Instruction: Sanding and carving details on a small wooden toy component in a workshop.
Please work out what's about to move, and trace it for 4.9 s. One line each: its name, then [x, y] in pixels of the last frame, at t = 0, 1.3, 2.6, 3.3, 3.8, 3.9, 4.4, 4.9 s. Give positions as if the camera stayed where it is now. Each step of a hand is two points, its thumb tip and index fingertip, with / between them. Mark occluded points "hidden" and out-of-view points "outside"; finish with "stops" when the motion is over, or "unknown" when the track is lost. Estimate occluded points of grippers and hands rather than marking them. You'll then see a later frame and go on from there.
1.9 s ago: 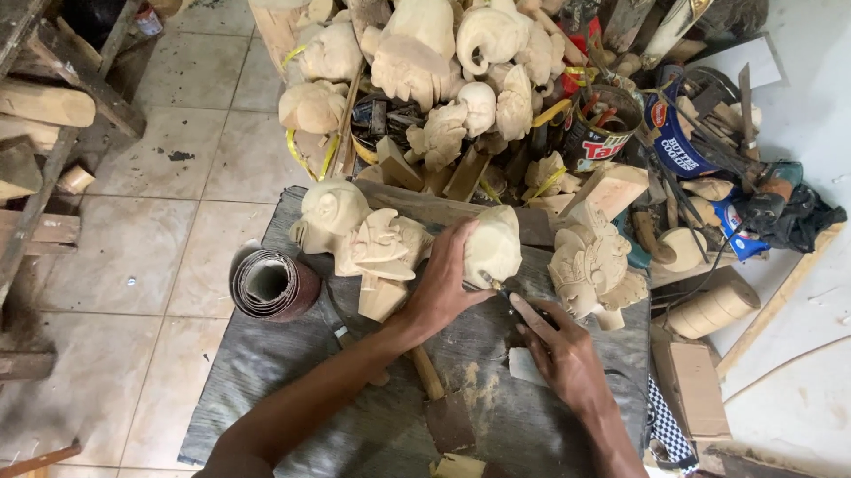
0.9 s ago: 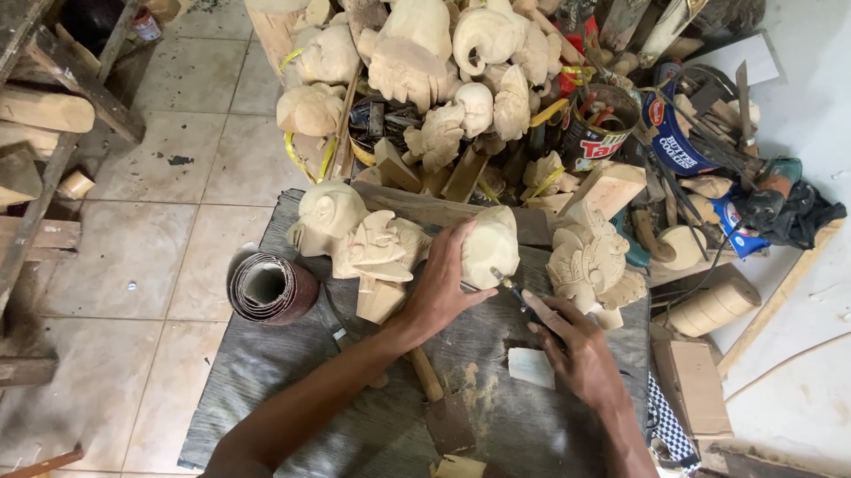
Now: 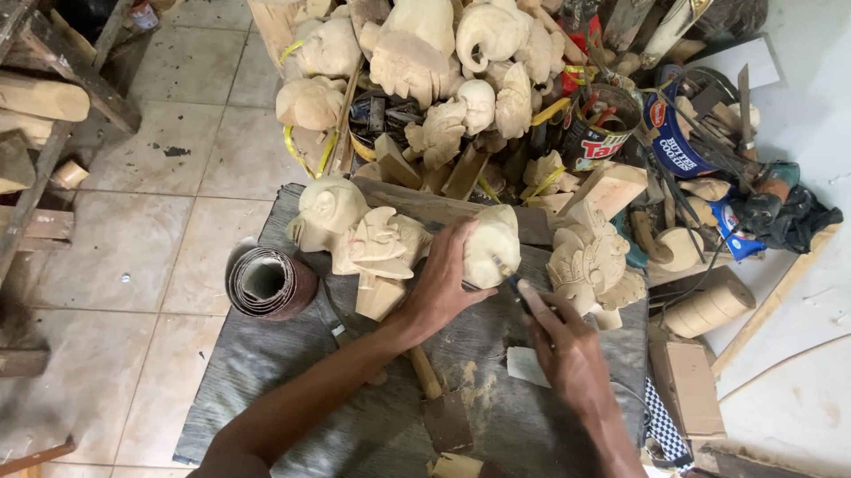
rounded pale wooden puppet head: [491, 247] [490, 255] [497, 264] [489, 253] stops
black rotary tool handpiece: [528, 301] [536, 313] [550, 293] stops
left hand: [498, 294]/[471, 221] [505, 300]/[475, 236] [508, 330]/[479, 239] [462, 255]/[476, 227] [444, 275]/[489, 247] [446, 280]/[490, 246] [447, 278]/[488, 243] [438, 277]/[488, 243]
right hand: [532, 316]/[530, 283] [539, 326]/[539, 290] [544, 301]/[539, 272] [551, 307]/[550, 273] [546, 308]/[544, 281] [551, 306]/[546, 281] [560, 300]/[542, 281] [564, 303]/[541, 281]

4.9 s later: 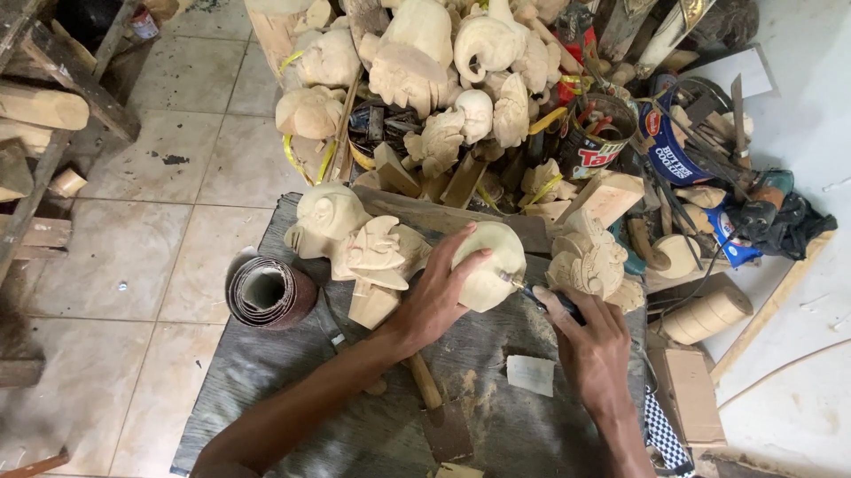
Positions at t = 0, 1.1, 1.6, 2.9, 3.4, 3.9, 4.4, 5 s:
black rotary tool handpiece: [549, 301] [551, 280] [550, 284] [549, 294] [568, 284] [565, 285] [552, 298] [545, 299]
left hand: [439, 285]/[488, 252] [490, 298]/[480, 242] [494, 313]/[476, 241] [484, 302]/[480, 246] [488, 320]/[484, 253] [487, 311]/[482, 251] stops
right hand: [564, 311]/[542, 290] [548, 294]/[537, 265] [549, 300]/[533, 274] [549, 302]/[533, 276] [562, 293]/[546, 263] [557, 299]/[544, 269] [551, 309]/[538, 284] [551, 311]/[530, 283]

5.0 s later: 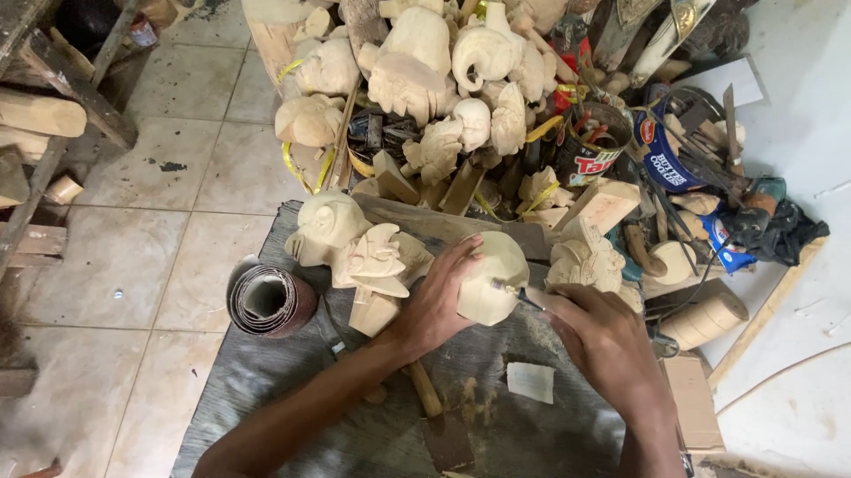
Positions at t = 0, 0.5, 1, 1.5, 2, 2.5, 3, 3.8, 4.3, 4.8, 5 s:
black rotary tool handpiece: [547, 305] [548, 310] [550, 308] [551, 312] [552, 303] [560, 304] [562, 302] [565, 305] [564, 302] stops
left hand: [492, 320]/[484, 256] [498, 317]/[482, 256] [496, 326]/[472, 245] [500, 337]/[478, 253] [500, 335]/[477, 252] [499, 343]/[487, 259] [501, 339]/[485, 256] [498, 346]/[481, 263] stops
right hand: [552, 318]/[531, 290] [550, 326]/[530, 301] [552, 323]/[534, 298] [554, 321]/[536, 296] [555, 318]/[540, 290] [565, 316]/[548, 290] [564, 320]/[547, 294] [565, 317]/[551, 284] [569, 313]/[553, 278] [561, 312]/[548, 277] [560, 311]/[546, 277]

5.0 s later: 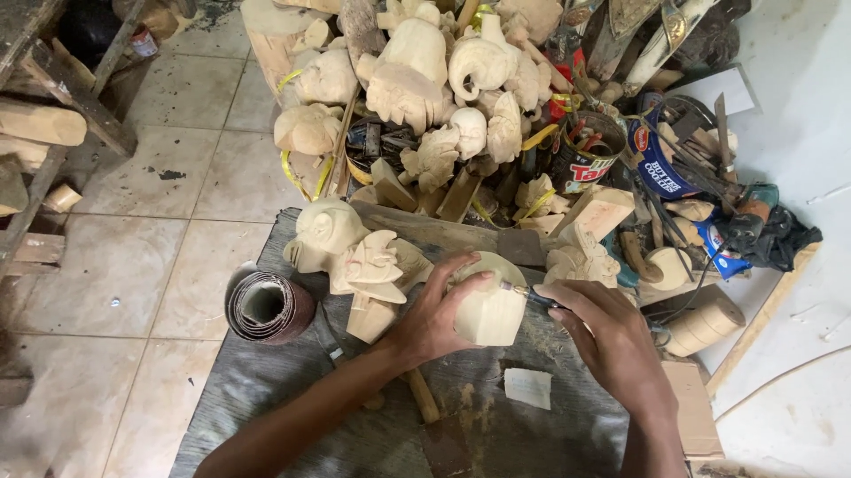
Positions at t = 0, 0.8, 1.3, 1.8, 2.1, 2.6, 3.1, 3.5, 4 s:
black rotary tool handpiece: [555, 304] [553, 306] [549, 307] [545, 304] [543, 312] [540, 313] [539, 319] [555, 304] [547, 324]
right hand: [556, 314]/[542, 281] [556, 316]/[542, 282] [552, 317]/[536, 285] [547, 317]/[532, 286] [543, 322]/[527, 291] [544, 323]/[526, 293] [542, 325]/[524, 298] [557, 316]/[544, 283] [555, 336]/[534, 301]

